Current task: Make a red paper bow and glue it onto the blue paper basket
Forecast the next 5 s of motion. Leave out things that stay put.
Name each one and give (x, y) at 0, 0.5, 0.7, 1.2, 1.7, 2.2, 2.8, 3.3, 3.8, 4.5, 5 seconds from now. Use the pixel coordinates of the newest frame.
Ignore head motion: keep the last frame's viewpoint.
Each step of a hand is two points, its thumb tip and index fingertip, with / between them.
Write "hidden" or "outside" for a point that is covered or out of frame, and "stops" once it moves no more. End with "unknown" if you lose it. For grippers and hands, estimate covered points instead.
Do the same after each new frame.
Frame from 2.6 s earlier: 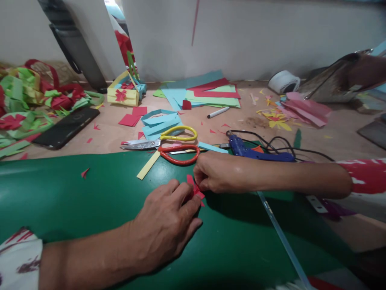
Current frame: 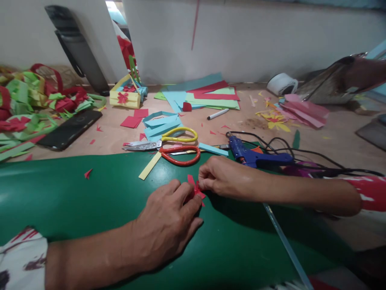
red paper flower-shaped bow: (197, 189) (196, 189) (196, 189) (198, 190) (199, 191) (204, 188) (200, 189) (196, 190) (196, 188) (194, 203) (196, 192)
left hand: (201, 217)/(202, 202) (202, 218)/(203, 201) (201, 218)/(202, 201) (191, 198)/(197, 193) (189, 180)/(190, 185) (188, 182)/(191, 187) (202, 181)/(196, 199) (202, 183)/(197, 198) (201, 179)/(195, 194) (200, 194)/(197, 204) (201, 180)/(193, 190)
right hand: (205, 186)/(212, 192) (210, 186)/(207, 192) (217, 192)/(200, 191) (215, 197)/(201, 192) (215, 196)/(202, 192) (219, 188)/(206, 186) (227, 194)/(203, 186) (224, 197)/(201, 186) (224, 199)/(202, 185) (217, 209)/(199, 198) (229, 213)/(202, 197)

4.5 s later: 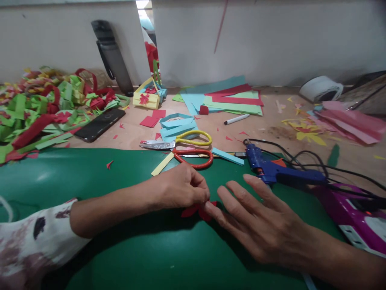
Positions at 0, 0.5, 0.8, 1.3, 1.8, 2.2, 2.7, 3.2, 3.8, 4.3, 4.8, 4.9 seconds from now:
red paper flower-shaped bow: (201, 209) (204, 198) (204, 194) (202, 195) (202, 197) (202, 199) (212, 194) (209, 192) stops
left hand: (208, 201)/(204, 210) (211, 187)/(202, 195) (211, 182)/(201, 189) (216, 180)/(200, 189) (215, 185)/(201, 191) (218, 189)/(203, 193) (199, 188)/(199, 191) (205, 211)/(209, 210) (206, 205)/(208, 209) (211, 210)/(215, 208) (204, 200)/(204, 212) (204, 199)/(201, 212)
right hand: (225, 220)/(206, 204) (238, 227)/(210, 204) unknown

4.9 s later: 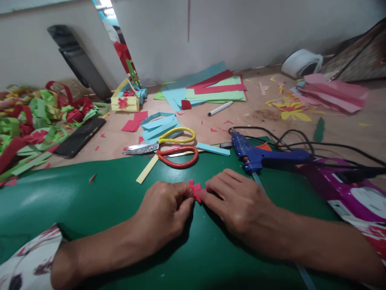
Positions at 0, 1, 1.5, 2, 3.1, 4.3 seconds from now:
left hand: (191, 198)/(189, 212) (187, 192)/(185, 205) (186, 192)/(185, 204) (184, 194)/(184, 193) (177, 188)/(181, 186) (188, 200)/(190, 206)
right hand: (210, 197)/(201, 197) (207, 207)/(196, 204) (206, 207)/(198, 205) (208, 204)/(192, 199) (206, 209)/(201, 203) (212, 190)/(205, 195)

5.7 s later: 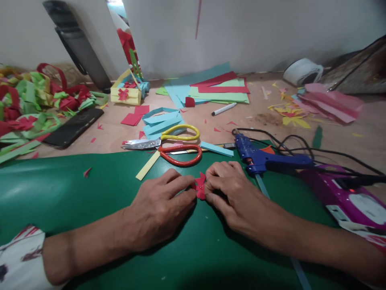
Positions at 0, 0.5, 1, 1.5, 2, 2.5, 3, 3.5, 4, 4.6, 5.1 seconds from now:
red paper flower-shaped bow: (200, 188) (205, 192) (205, 191) (204, 191) (205, 191) (205, 191) (205, 190) (206, 190) (209, 188) (213, 186) (224, 197)
left hand: (190, 200)/(196, 198) (201, 205)/(201, 197) (203, 211)/(198, 205) (202, 212)/(197, 205) (201, 211)/(200, 203) (204, 220)/(206, 203) (204, 220)/(206, 203) (203, 216)/(205, 202) (195, 203)/(195, 203) (210, 177)/(224, 165) (232, 219)/(235, 202)
right hand: (208, 191)/(212, 203) (216, 190)/(217, 203) (212, 188)/(218, 201) (213, 188)/(220, 202) (212, 188)/(220, 200) (212, 189)/(217, 197) (230, 195)/(206, 196) (222, 185)/(212, 188) (225, 179)/(215, 176) (233, 177)/(227, 188) (247, 183)/(254, 204)

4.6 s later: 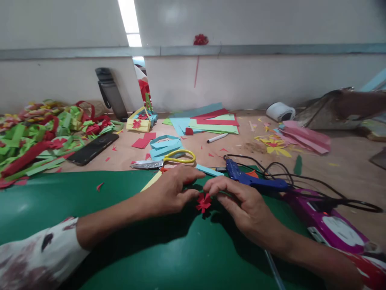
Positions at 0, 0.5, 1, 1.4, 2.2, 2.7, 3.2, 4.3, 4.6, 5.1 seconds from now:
red paper flower-shaped bow: (203, 202) (211, 211) (212, 218) (205, 203) (200, 196) (202, 198) (201, 202) (205, 204) stops
left hand: (200, 192)/(211, 183) (214, 226)/(218, 213) (222, 229)/(219, 223) (216, 204)/(205, 205) (212, 191)/(206, 191) (213, 205)/(210, 190) (209, 200)/(206, 203) (208, 198)/(209, 201) (205, 198)/(207, 211) (204, 196)/(203, 195)
right hand: (216, 193)/(211, 201) (221, 194)/(224, 207) (223, 185)/(222, 194) (225, 181)/(232, 185) (207, 192)/(212, 201) (210, 193)/(214, 203) (211, 195)/(216, 205) (209, 196)/(210, 205) (211, 195)/(211, 206) (211, 195)/(213, 206)

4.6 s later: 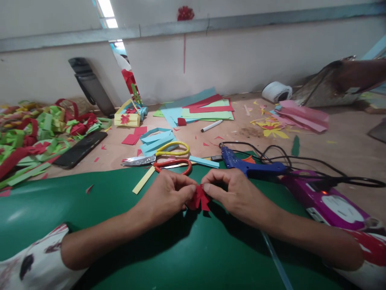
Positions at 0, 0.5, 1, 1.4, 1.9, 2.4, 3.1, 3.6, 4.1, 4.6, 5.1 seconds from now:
red paper flower-shaped bow: (199, 197) (200, 196) (202, 195) (201, 195) (201, 196) (199, 195) (201, 201) (201, 201) (202, 205) (203, 199) (204, 200)
left hand: (200, 190)/(203, 203) (198, 189)/(198, 187) unknown
right hand: (206, 186)/(206, 198) (207, 186)/(208, 197) (208, 186)/(209, 197) (208, 185)/(209, 196) (207, 186)/(209, 198) (207, 186)/(207, 197) (206, 189)/(205, 200) (206, 189)/(205, 201) (204, 187)/(206, 201) (203, 193)/(198, 179) (205, 195)/(200, 179)

